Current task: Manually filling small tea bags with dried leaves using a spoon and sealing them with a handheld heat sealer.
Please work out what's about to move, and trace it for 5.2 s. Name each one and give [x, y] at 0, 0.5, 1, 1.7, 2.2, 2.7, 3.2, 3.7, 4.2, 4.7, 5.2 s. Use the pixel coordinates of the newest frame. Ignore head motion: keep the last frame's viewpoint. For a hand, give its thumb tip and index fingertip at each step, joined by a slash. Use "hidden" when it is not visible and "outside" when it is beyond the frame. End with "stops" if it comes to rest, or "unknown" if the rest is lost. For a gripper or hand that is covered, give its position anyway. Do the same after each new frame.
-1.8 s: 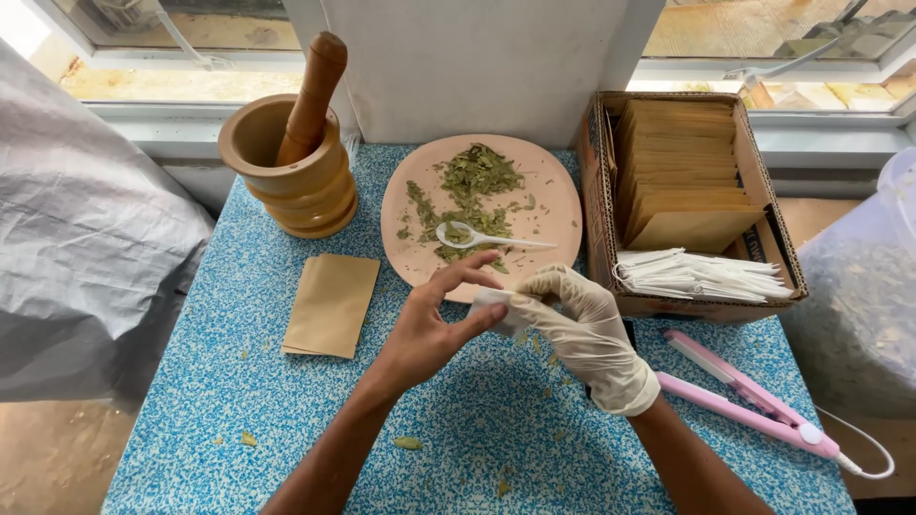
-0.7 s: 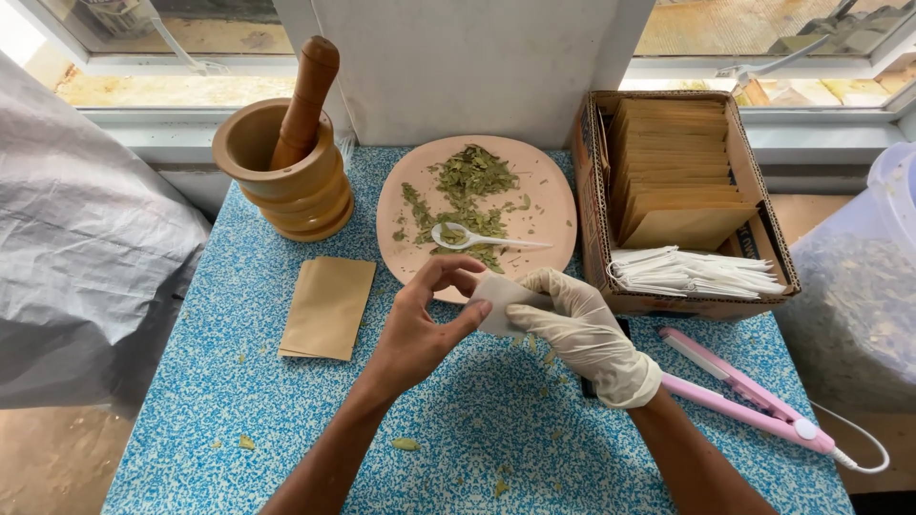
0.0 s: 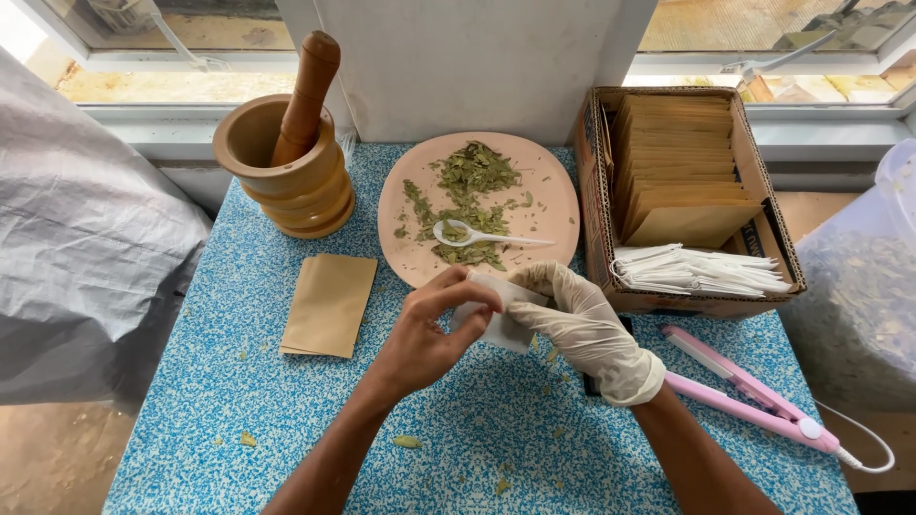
white tea bag: [504, 309] [485, 300] [336, 256] [306, 259] [305, 259] [299, 261] [288, 261] [437, 284] [440, 299] [457, 303] [474, 302]
brown paper pouch: [331, 305] [331, 305] [331, 305] [331, 305] [353, 296] [351, 293] [370, 315] [494, 301] [481, 323] [499, 319] [505, 341]
left hand: [487, 313]/[502, 310] [486, 312]/[493, 309] [344, 235]/[352, 248] [312, 236]/[323, 244] [312, 234]/[322, 244] [302, 236]/[315, 244] [289, 236]/[301, 246] [458, 278]/[457, 288] [465, 291]/[469, 302] [491, 297]/[491, 309] [515, 300]/[510, 313]
right hand: [503, 307]/[508, 281] [501, 306]/[508, 274] [384, 304]/[388, 284] [340, 293]/[359, 301] [348, 290]/[374, 277] [350, 290]/[371, 282] [387, 294]/[393, 278] [534, 311]/[525, 310] [476, 384]/[494, 303] [486, 302]/[479, 277] [516, 304]/[501, 291]

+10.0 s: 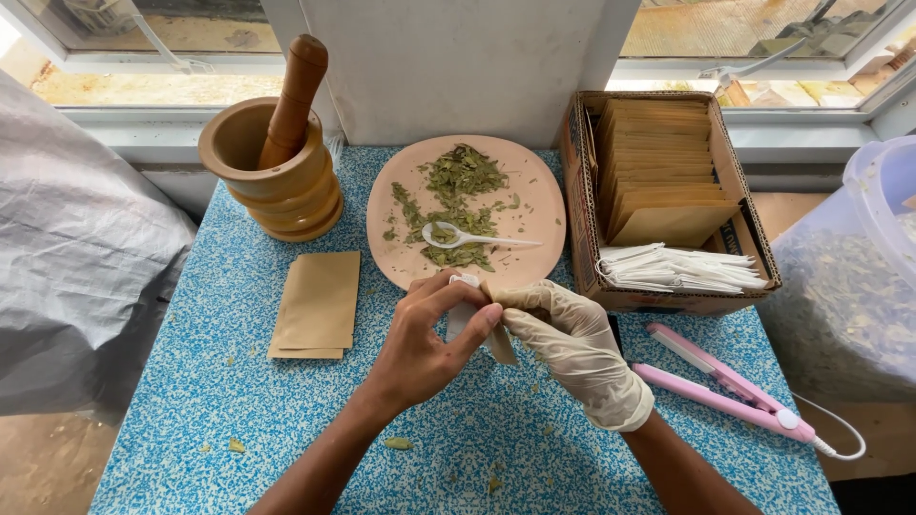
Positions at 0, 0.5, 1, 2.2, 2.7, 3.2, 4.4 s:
white tea bag: [459, 312] [458, 312] [446, 301] [469, 287] [480, 288] stops
left hand: [498, 312]/[494, 314] [496, 312]/[494, 314] [476, 299]/[472, 302] [489, 311]/[491, 303] [496, 323]/[498, 315] stops
right hand: [497, 314]/[493, 302] [501, 313]/[495, 302] [527, 299]/[521, 289] [517, 308]/[519, 303] [514, 310]/[516, 304] [512, 315]/[515, 303] [509, 319]/[514, 304]

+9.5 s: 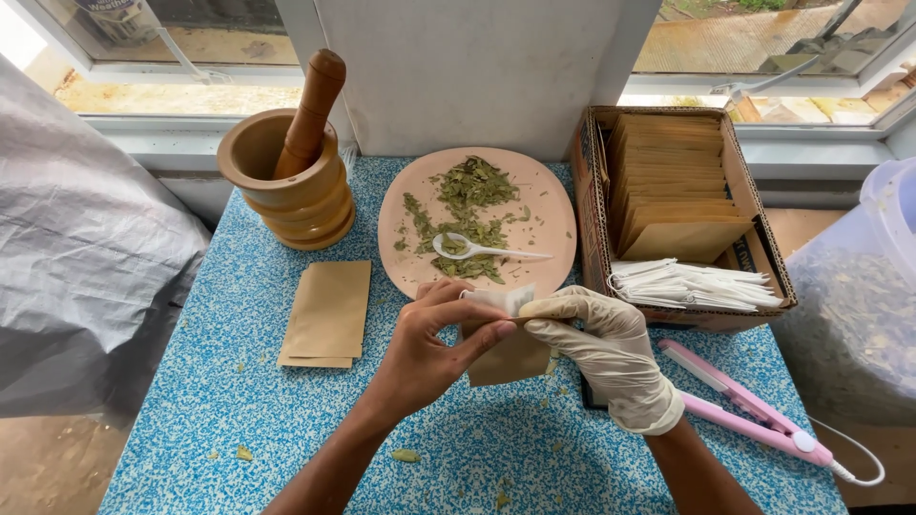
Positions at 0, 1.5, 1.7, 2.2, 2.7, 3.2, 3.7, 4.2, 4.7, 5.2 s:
white tea bag: [498, 302] [501, 305] [500, 305] [500, 305] [498, 316] [496, 319] [498, 306] [474, 322] [473, 330] [470, 337]
brown paper pouch: [510, 355] [506, 352] [506, 352] [504, 355] [509, 356] [510, 364] [519, 362] [525, 326] [504, 326] [502, 333]
left hand: [507, 333]/[509, 325] [508, 334]/[507, 324] [506, 332]/[506, 323] [508, 335]/[505, 324] [516, 346]/[517, 337] [517, 350]/[518, 344] [509, 358]/[502, 313] [522, 333]/[498, 331] [515, 331]/[507, 331] [506, 328]/[504, 338]
right hand: [521, 326]/[525, 309] [513, 330]/[517, 312] [514, 332]/[519, 314] [512, 334]/[516, 313] [526, 331]/[523, 323] [534, 342]/[533, 345] [580, 340]/[567, 332] [549, 342]/[557, 359] [521, 343]/[539, 363] [506, 339]/[513, 354]

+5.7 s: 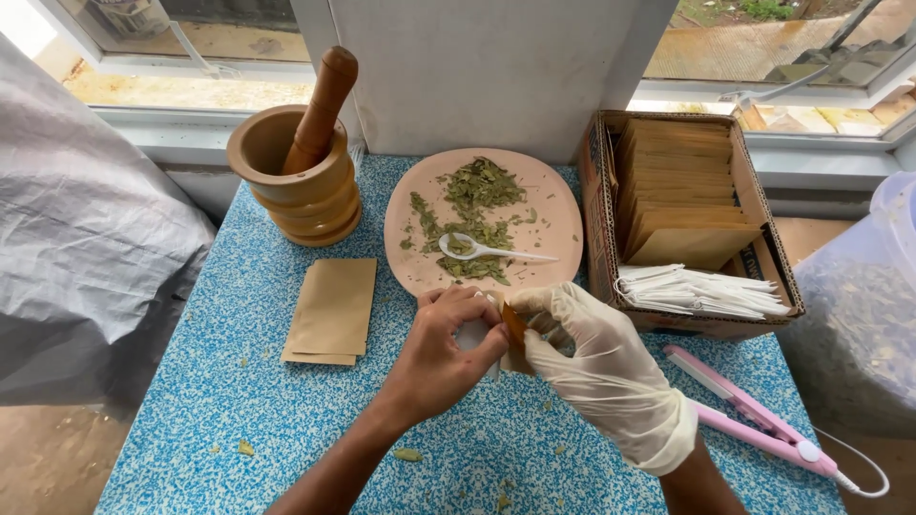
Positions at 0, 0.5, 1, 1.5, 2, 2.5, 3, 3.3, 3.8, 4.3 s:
white tea bag: [471, 332] [478, 335] [474, 331] [458, 293] [485, 260] [500, 268] [499, 267] [507, 272] stops
brown paper pouch: [511, 330] [502, 309] [494, 290] [508, 312] [505, 315] [501, 322] stops
left hand: [508, 332]/[501, 338] [516, 332]/[503, 337] [511, 326]/[498, 332] [489, 298]/[472, 309] [527, 349]/[494, 280] [535, 377]/[501, 277] [530, 366]/[497, 275] [535, 380]/[502, 283] [536, 375]/[503, 282] [539, 393]/[506, 283]
right hand: [512, 336]/[503, 309] [518, 328]/[509, 313] [508, 333]/[513, 315] [541, 315]/[530, 306] [519, 349]/[525, 320] [521, 365]/[519, 314] [523, 356]/[529, 327] [521, 355]/[527, 324] [522, 353]/[532, 331] [522, 343]/[532, 336]

